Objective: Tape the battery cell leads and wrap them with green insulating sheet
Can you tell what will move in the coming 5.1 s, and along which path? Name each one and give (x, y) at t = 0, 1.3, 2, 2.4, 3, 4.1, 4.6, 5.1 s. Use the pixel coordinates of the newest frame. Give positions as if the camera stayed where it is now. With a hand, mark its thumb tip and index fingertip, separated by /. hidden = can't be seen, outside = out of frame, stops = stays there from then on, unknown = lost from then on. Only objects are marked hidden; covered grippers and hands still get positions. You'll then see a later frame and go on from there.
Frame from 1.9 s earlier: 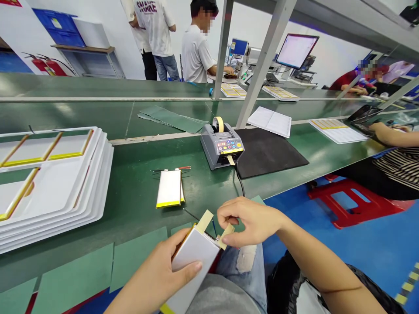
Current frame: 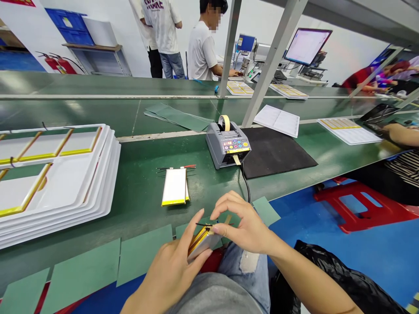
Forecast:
silver battery cell pack with yellow edge: (203, 242) (198, 247) (200, 247) (206, 251) (271, 255) (288, 234) (288, 235) (300, 236)
green insulating sheet: (265, 210) (265, 210) (265, 210) (265, 210) (265, 210) (268, 206) (266, 206) (289, 207)
left hand: (205, 249)/(200, 211) (202, 245)/(191, 219) (203, 251)/(197, 217) (204, 259)/(204, 230) (275, 247)/(265, 230) (283, 224)/(277, 219) (276, 217)/(278, 221) (298, 218)/(289, 214)
right hand: (211, 229)/(213, 223) (218, 223)/(214, 218) (221, 227)/(224, 231) (222, 240)/(225, 232) (283, 247)/(273, 230) (288, 204)/(273, 213) (280, 210)/(278, 217) (316, 220)/(305, 209)

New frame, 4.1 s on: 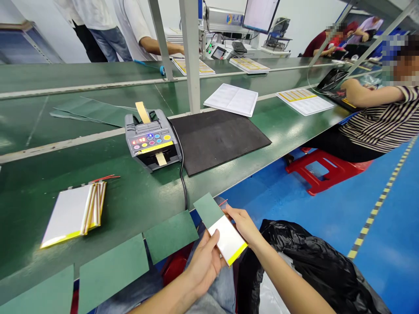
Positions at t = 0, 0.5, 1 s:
silver battery cell pack with yellow edge: (227, 239) (227, 240) (208, 263)
green insulating sheet: (208, 210) (207, 210) (203, 222)
left hand: (221, 229)/(221, 222) (215, 222)/(222, 223) (206, 239)/(213, 225)
right hand: (226, 204)/(215, 215) (219, 212)/(220, 219) (228, 236)/(223, 220)

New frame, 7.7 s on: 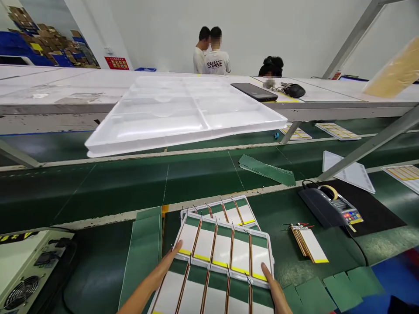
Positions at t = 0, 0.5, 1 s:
white plastic tray of battery cells: (216, 272) (207, 311) outside

